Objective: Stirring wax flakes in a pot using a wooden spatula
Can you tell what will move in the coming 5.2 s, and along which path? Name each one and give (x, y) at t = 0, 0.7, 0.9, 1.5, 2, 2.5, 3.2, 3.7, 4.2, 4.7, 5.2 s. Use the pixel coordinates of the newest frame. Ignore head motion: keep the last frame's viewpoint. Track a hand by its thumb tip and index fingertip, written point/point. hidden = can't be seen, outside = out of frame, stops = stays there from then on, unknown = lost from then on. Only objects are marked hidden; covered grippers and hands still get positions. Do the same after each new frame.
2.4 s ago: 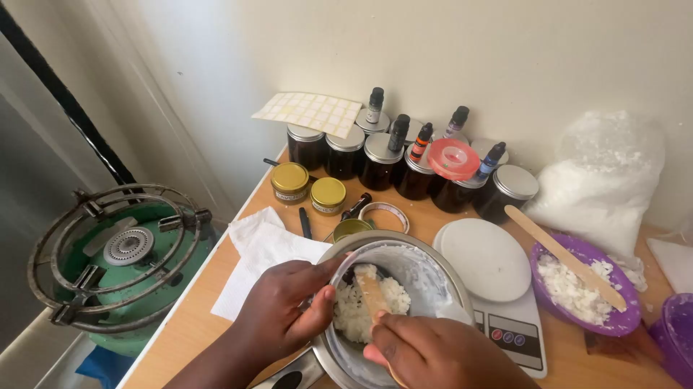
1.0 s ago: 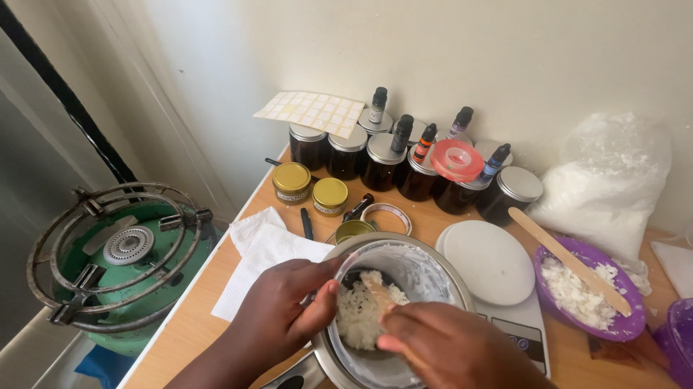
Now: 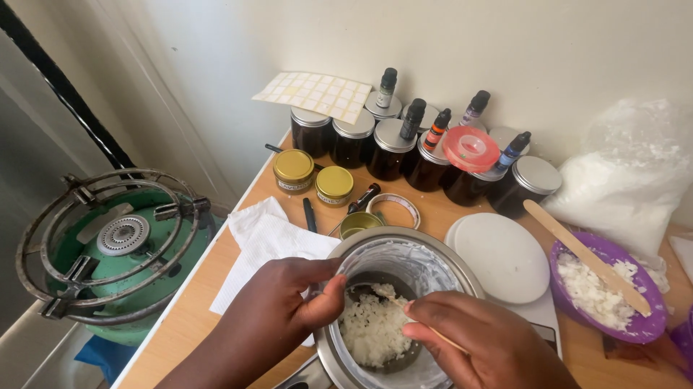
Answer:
wooden spatula: (424, 324) (390, 322) (388, 339) (410, 351) (443, 314) (405, 353) (467, 346) (461, 316) (426, 317) (446, 318) (484, 326)
clear plastic jug of wax flakes: (398, 307) (400, 308) (402, 309) (401, 312) (398, 322) (406, 321) (402, 326) (401, 323) (399, 326) (404, 329) (405, 323)
left hand: (345, 280)/(314, 311) (347, 280)/(311, 311) (346, 280)/(316, 309) (348, 285)/(322, 311) (348, 290)/(327, 310) (350, 294)/(352, 296) (351, 300)/(364, 279) (348, 295)/(344, 299) (349, 297)/(353, 296) (355, 303)/(369, 278) (349, 292)/(364, 281)
right hand: (410, 338)/(408, 319) (415, 362)/(390, 343) outside/(387, 369) (409, 362)/(389, 326) (448, 323)/(429, 296) (402, 355)/(373, 345) (467, 349)/(436, 341) (460, 313)/(432, 312) (433, 318)/(415, 315) (447, 314)/(430, 313) (493, 310)/(492, 319)

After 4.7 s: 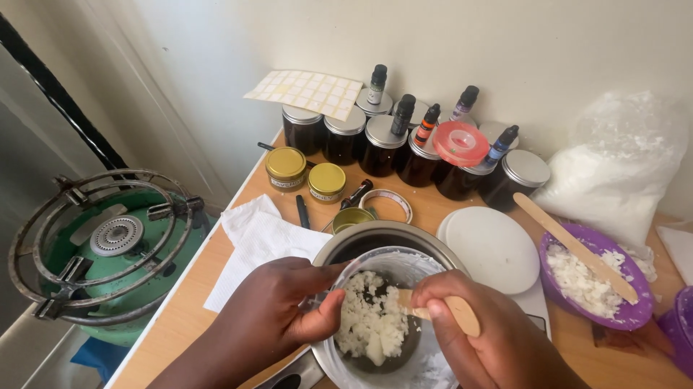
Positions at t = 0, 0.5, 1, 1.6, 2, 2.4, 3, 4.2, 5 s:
wooden spatula: (435, 308) (471, 314) (432, 328) (406, 330) (431, 317) (436, 313) (424, 322) (394, 341) (397, 318)
left hand: (346, 295)/(360, 271) (340, 285)/(355, 275) (342, 285)/(321, 301) (342, 282)/(333, 301) (342, 288)/(334, 298) (343, 291)/(339, 298) (343, 291)/(348, 298) (342, 294)/(351, 284) (342, 291)/(326, 303)
right hand: (435, 304)/(420, 304) (479, 298)/(479, 307) (396, 334)/(428, 336) (388, 362)/(390, 333) (407, 324)/(421, 324) (425, 323)/(419, 311) (409, 330)/(388, 313) (390, 334)/(370, 333) outside/(396, 360)

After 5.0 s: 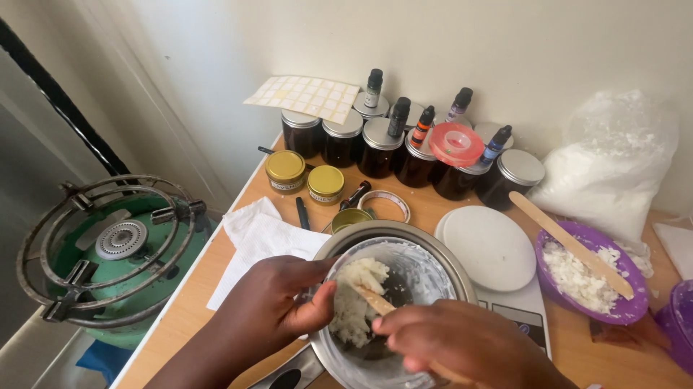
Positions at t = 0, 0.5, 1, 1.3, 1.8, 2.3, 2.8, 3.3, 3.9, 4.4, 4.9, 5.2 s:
wooden spatula: (392, 312) (389, 318) (401, 356) (401, 334) (455, 301) (402, 305) (428, 307) (397, 313) (422, 314) (428, 299) (427, 289) (427, 282)
clear plastic jug of wax flakes: (390, 309) (389, 314) (390, 313) (393, 314) (389, 316) (387, 316) (389, 305) (384, 302) (385, 302) (394, 298) (391, 290) (398, 291)
left hand: (339, 287)/(324, 300) (338, 293)/(350, 275) (341, 294)/(345, 292) (341, 293)/(328, 305) (339, 292)/(339, 295) (337, 294)/(344, 286) (333, 279)/(299, 303) (332, 269)/(298, 297) (335, 293)/(327, 259) (362, 372)/(427, 234) (356, 364)/(376, 206) (364, 265)/(369, 232)
right hand: (419, 386)/(392, 353) (403, 310)/(367, 310) (433, 369)/(385, 353) (391, 388)/(400, 387) (463, 319)/(466, 307) (407, 320)/(409, 315) (436, 316)/(426, 305) (396, 329)/(386, 306) (409, 327)/(397, 284) (421, 309)/(408, 263) (422, 297)/(409, 252) (426, 286)/(416, 247)

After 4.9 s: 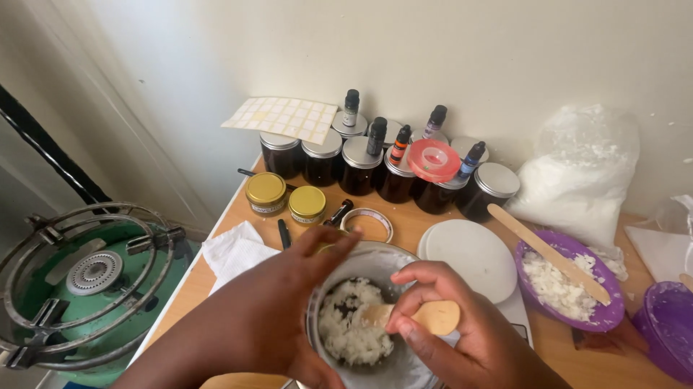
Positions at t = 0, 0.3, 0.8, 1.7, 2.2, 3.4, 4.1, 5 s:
wooden spatula: (412, 317) (412, 309) (419, 313) (448, 326) (423, 325) (407, 372) (413, 348) (391, 334)
clear plastic jug of wax flakes: (376, 319) (382, 321) (386, 324) (381, 331) (381, 342) (380, 345) (383, 341) (381, 346)
left hand: outside/(358, 231) (347, 297)/(352, 259) (346, 268)/(360, 257) (340, 278)/(353, 266) (342, 288)/(348, 290) (339, 287)/(352, 269) (341, 288)/(357, 267) (340, 295)/(355, 268)
right hand: (406, 326)/(393, 279) (411, 314)/(400, 272) (413, 316)/(404, 270) (441, 328)/(436, 300) (401, 318)/(408, 333) outside/(377, 370) (413, 354)/(395, 347) (413, 328)/(386, 321)

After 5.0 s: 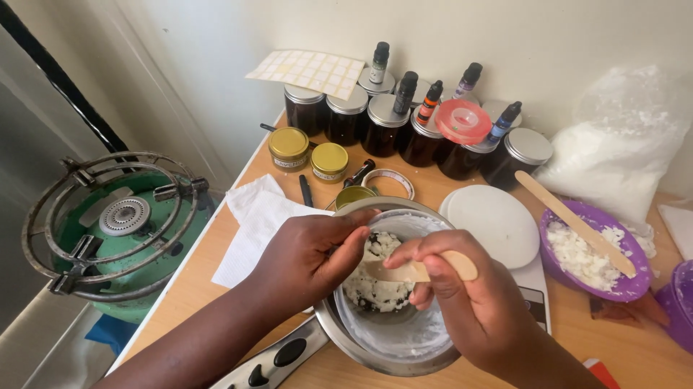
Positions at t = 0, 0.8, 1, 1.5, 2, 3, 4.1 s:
wooden spatula: (414, 270) (428, 300) (466, 287) (434, 267) (413, 276) (458, 266) (404, 286)
right hand: (437, 264)/(408, 259) (426, 306)/(406, 296) (478, 306)/(455, 286) (433, 278)/(410, 265) (429, 274)/(406, 278) (481, 257)/(458, 249) (415, 287)/(392, 273)

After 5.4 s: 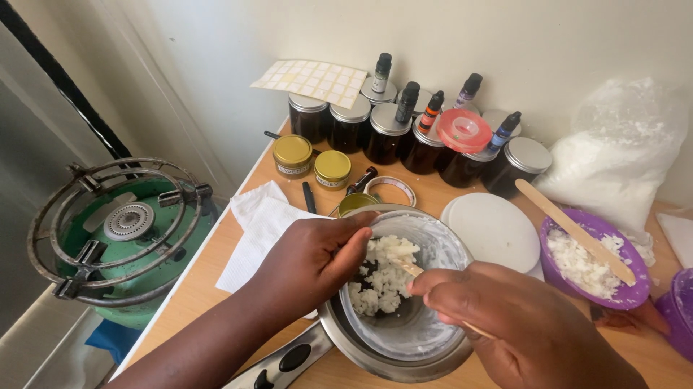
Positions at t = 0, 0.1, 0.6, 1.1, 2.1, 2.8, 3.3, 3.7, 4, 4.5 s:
wooden spatula: (446, 301) (435, 299) (443, 272) (452, 283) (462, 295) (433, 308) (430, 295) (495, 244) (511, 233) (556, 233)
clear plastic jug of wax flakes: (407, 284) (408, 284) (410, 294) (411, 292) (411, 293) (411, 292) (411, 290) (411, 294) (411, 300) (414, 307)
left hand: (365, 234)/(383, 221) (367, 233)/(384, 223) (373, 245)/(385, 225) (372, 244)/(383, 223) (372, 245)/(384, 226) (373, 243)/(383, 223) (372, 243)/(382, 220) (370, 244)/(384, 227) (374, 251)/(387, 230) (377, 263)/(391, 237)
right hand: (477, 315)/(442, 306) (462, 308)/(426, 296) (452, 256)/(431, 269) (472, 281)/(440, 278) (490, 287)/(464, 294) (420, 313)/(402, 311) (428, 301)/(404, 289) (537, 217)/(511, 219) (560, 190)/(541, 195) (671, 189)/(629, 186)

